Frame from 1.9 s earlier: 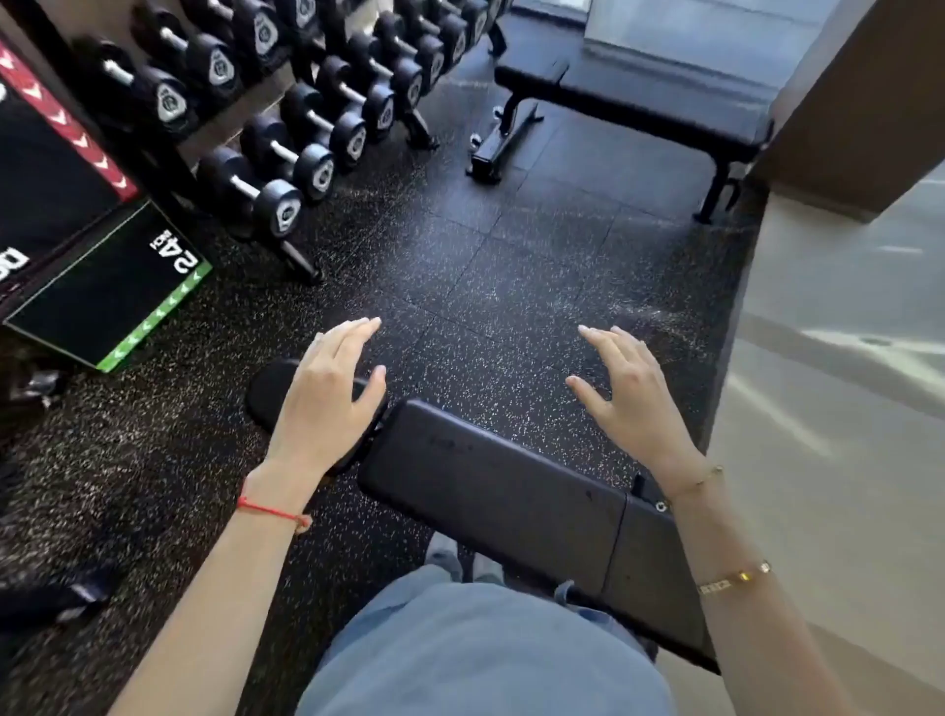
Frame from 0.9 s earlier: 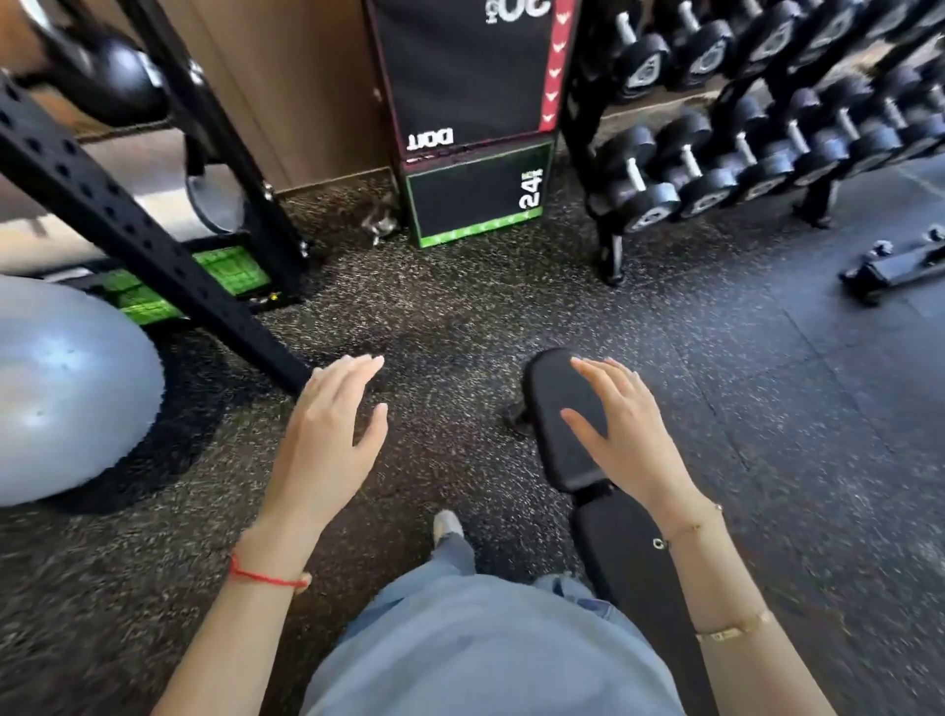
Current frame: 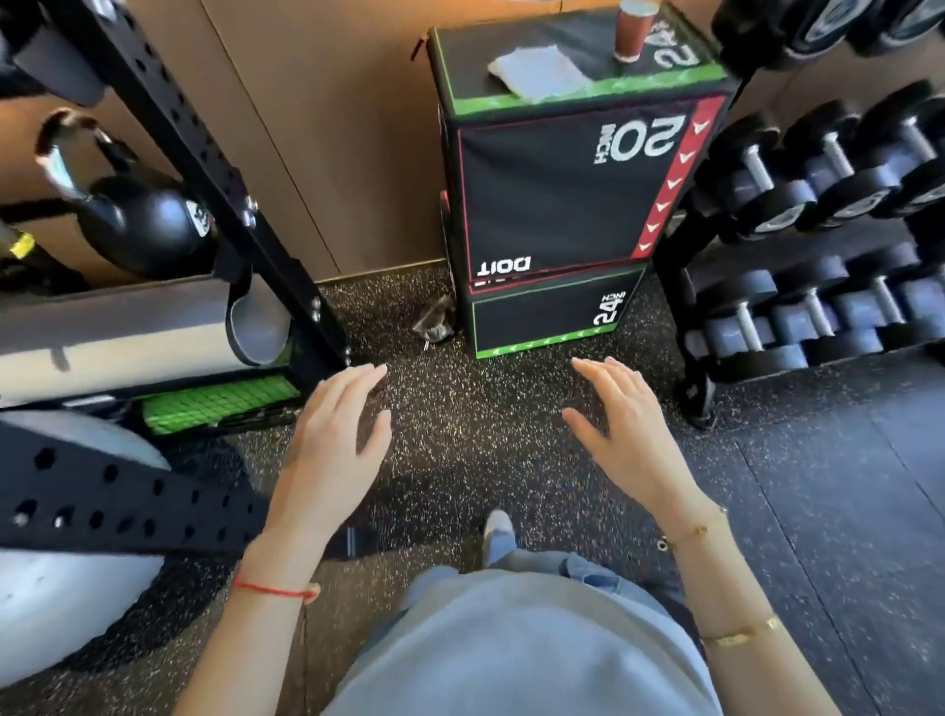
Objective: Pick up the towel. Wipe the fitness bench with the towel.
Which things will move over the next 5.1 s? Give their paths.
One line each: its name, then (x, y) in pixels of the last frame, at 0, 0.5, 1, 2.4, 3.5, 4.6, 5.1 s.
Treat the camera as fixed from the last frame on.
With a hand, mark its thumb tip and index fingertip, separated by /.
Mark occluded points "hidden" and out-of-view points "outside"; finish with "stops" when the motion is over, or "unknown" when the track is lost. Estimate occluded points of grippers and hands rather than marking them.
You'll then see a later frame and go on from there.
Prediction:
white towel: (539, 72) (539, 72) (539, 72) (541, 82) (545, 250) (700, 707) outside
left hand: (382, 413)/(381, 369) (403, 208)/(404, 179) (431, 72)/(436, 53) (480, 70)/(481, 58) (502, 167)/(527, 160) (662, 498)/(697, 500) (758, 644)/(790, 637)
right hand: (569, 409)/(580, 359) (538, 233)/(547, 202) (527, 100)/(538, 77) (535, 79)/(534, 64) (543, 242)/(567, 236) (701, 703)/outside outside

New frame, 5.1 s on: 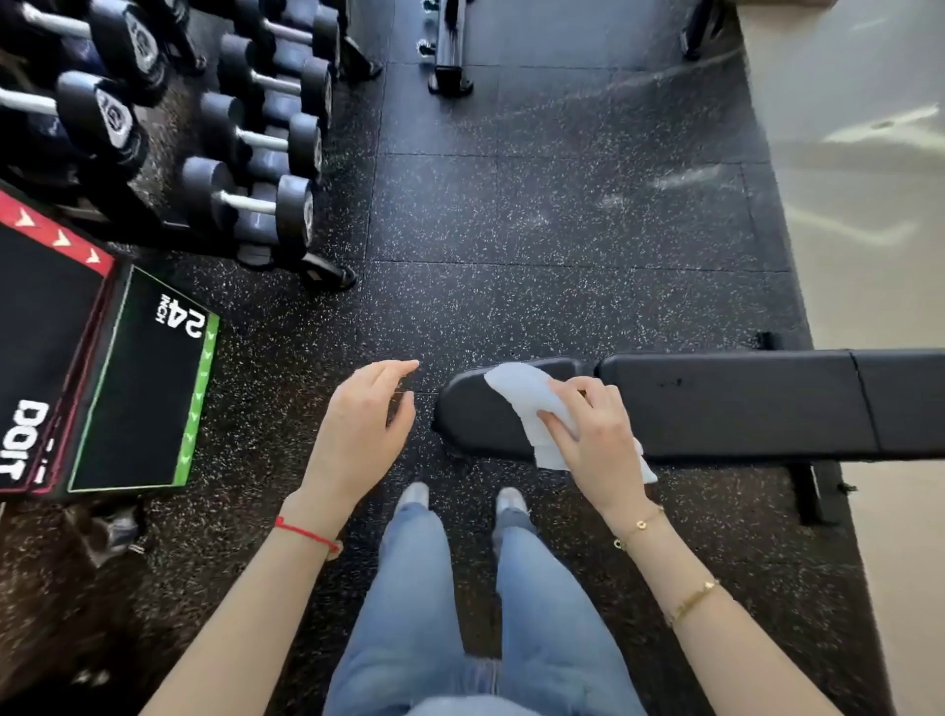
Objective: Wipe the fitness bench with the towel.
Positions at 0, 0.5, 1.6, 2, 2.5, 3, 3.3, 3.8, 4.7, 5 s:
white towel: (551, 416) (547, 393) (539, 436) (541, 442) (526, 433) (521, 426) (524, 383) (551, 412) (501, 444) (532, 452)
left hand: (406, 395)/(412, 363) (456, 397)/(458, 377) (463, 405)/(460, 386) (463, 405)/(461, 386) (462, 407)/(458, 386) stops
right hand: (547, 410)/(552, 379) (540, 386)/(543, 371) (533, 435)/(538, 407) (535, 445)/(540, 417) (516, 437)/(520, 406) (506, 434)/(510, 400) (504, 384)/(514, 358) (539, 416)/(547, 390) (477, 451)/(487, 427) (510, 457)/(521, 436)

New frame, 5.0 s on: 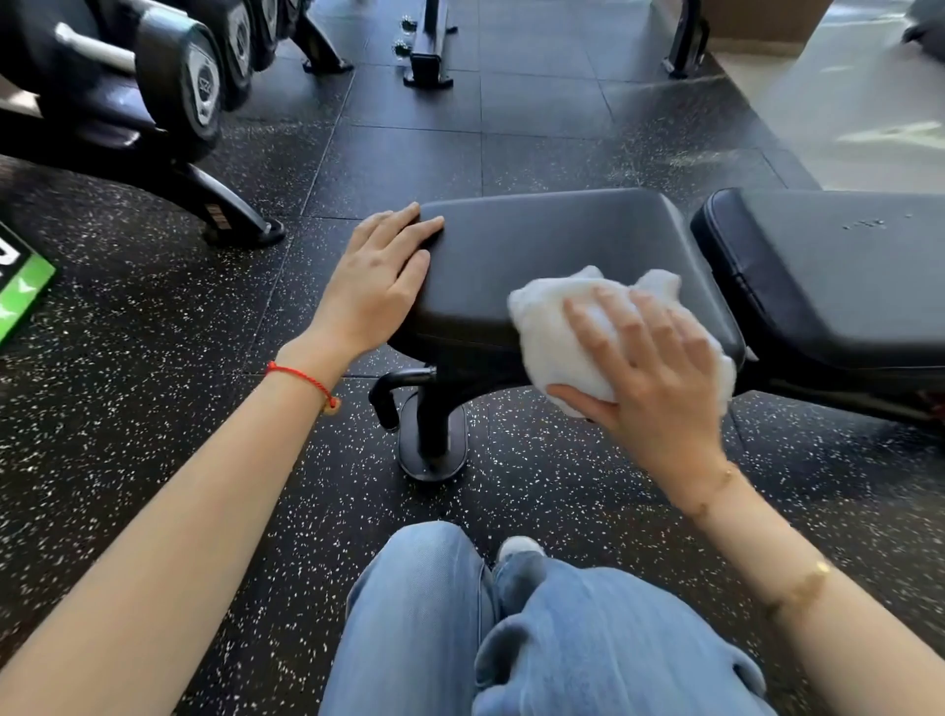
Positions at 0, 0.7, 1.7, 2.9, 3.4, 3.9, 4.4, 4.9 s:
white towel: (613, 340) (634, 323) (683, 285) (868, 282) (859, 279) (885, 291) (856, 296) (889, 303)
left hand: (418, 251)/(434, 219) (418, 251)/(434, 219) (555, 261)/(532, 221) (701, 250)/(681, 211) (689, 256)/(674, 214) (695, 262)/(680, 219) (679, 273)/(661, 241) (677, 273)/(659, 241)
right hand: (555, 367)/(581, 296) (575, 318)/(605, 264) (691, 286)/(681, 265) (847, 285)/(805, 235) (834, 287)/(796, 233) (859, 302)/(814, 246) (832, 311)/(784, 258) (868, 312)/(817, 257)

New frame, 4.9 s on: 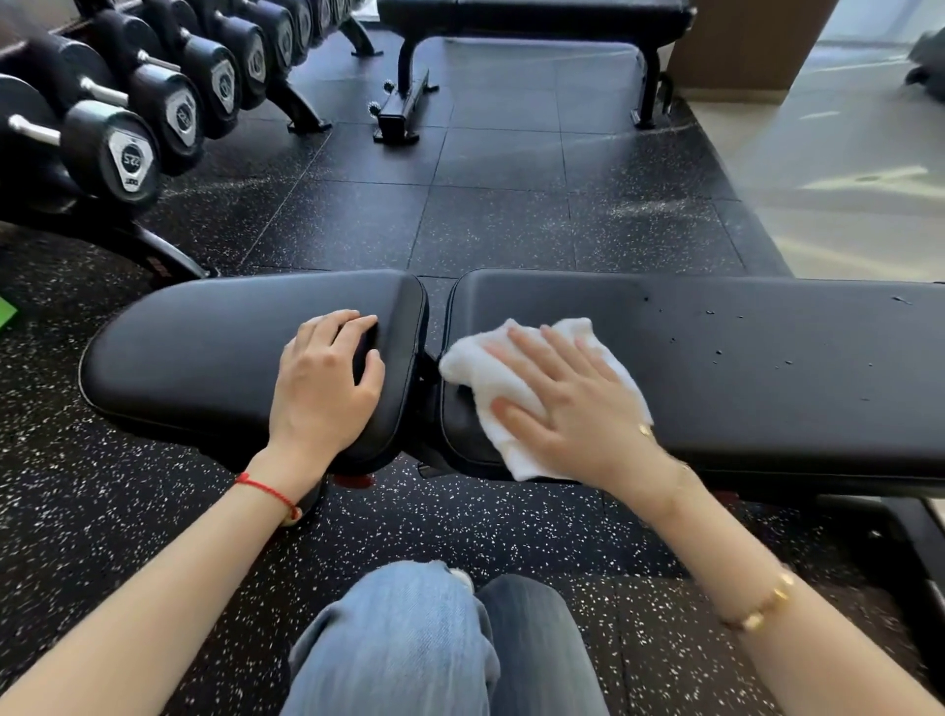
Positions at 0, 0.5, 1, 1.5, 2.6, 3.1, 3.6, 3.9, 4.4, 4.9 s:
white towel: (542, 393) (541, 381) (526, 366) (513, 341) (476, 338) (596, 322) (642, 325) (625, 439) (603, 440) (586, 440)
left hand: (368, 353)/(364, 321) (369, 353)/(365, 322) (369, 353)/(366, 323) (371, 353)/(367, 323) (370, 354)/(366, 324) (370, 355)/(369, 324) (443, 370)/(455, 338) stops
right hand: (499, 403)/(493, 342) (498, 389)/(496, 331) (484, 374)/(487, 316) (472, 347)/(480, 296) (435, 352)/(438, 308) (551, 324)/(565, 280) (598, 324)/(610, 281) (576, 479)/(574, 401) (540, 467)/(564, 396) (522, 467)/(550, 398)

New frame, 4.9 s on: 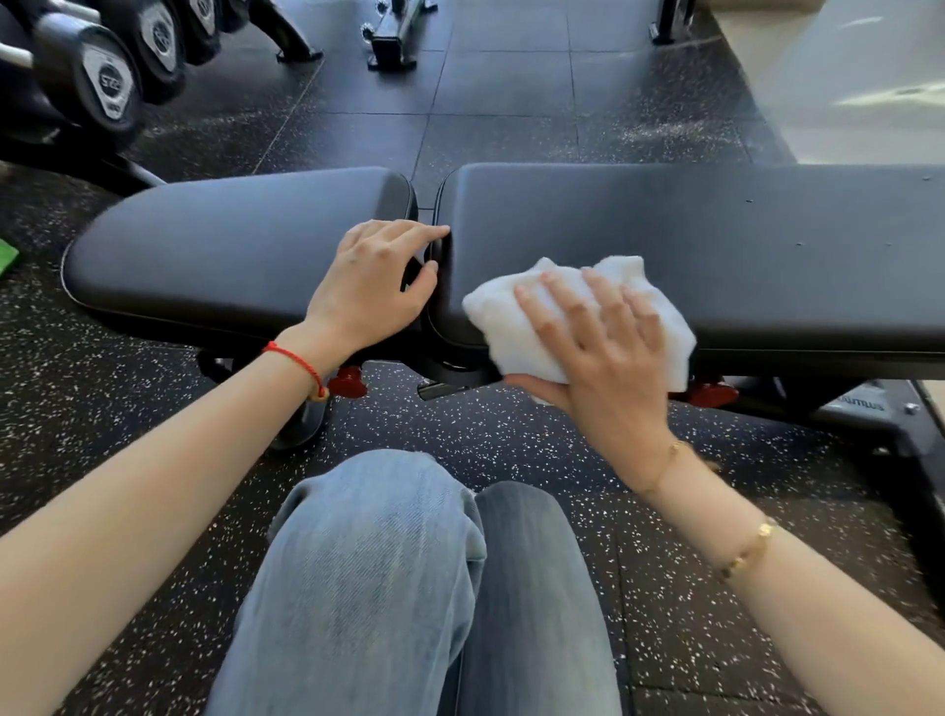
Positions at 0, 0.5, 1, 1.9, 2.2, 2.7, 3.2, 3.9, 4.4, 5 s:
white towel: (577, 323) (552, 328) (665, 265) (722, 274) (703, 214) (778, 209) (823, 242) (764, 321) (772, 328) (751, 324)
left hand: (427, 265)/(442, 231) (428, 267)/(442, 232) (431, 261)/(442, 230) (542, 239)/(535, 203) (543, 242)/(535, 210) (542, 243)/(536, 210) (553, 240)/(534, 215) (559, 256)/(534, 220) (552, 253)/(532, 217) (562, 254)/(534, 224)
right hand: (512, 355)/(541, 282) (490, 360)/(515, 285) (600, 251)/(619, 205) (675, 261)/(687, 210) (650, 199)/(678, 163) (737, 194)/(749, 159) (780, 244)/(769, 193) (701, 370)/(686, 288) (700, 360)/(710, 283) (678, 360)/(696, 273)

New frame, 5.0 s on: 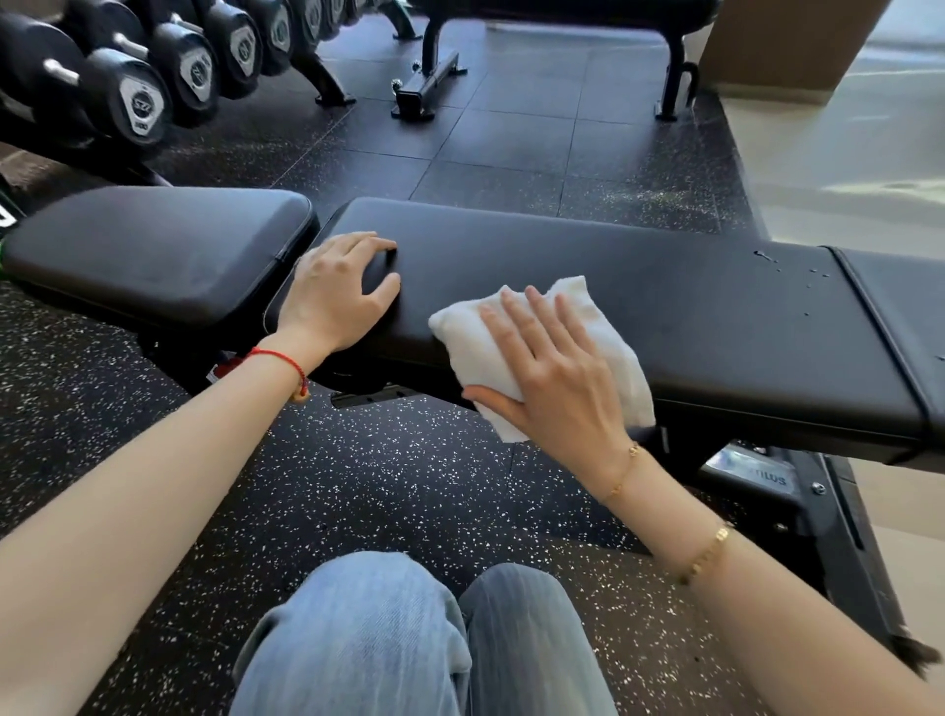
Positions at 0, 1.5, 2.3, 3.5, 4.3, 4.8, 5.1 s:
white towel: (542, 356) (675, 292) (706, 325) (814, 412) (717, 393) (669, 389) (717, 398)
left hand: (393, 274)/(389, 249) (529, 282)/(528, 249) (538, 282)/(537, 249) stops
right hand: (468, 379)/(501, 305) (630, 272)/(653, 243) (652, 320)/(652, 269) (731, 425)/(776, 357) (645, 409)/(686, 339) (609, 402)/(644, 339) (635, 407)/(680, 342)

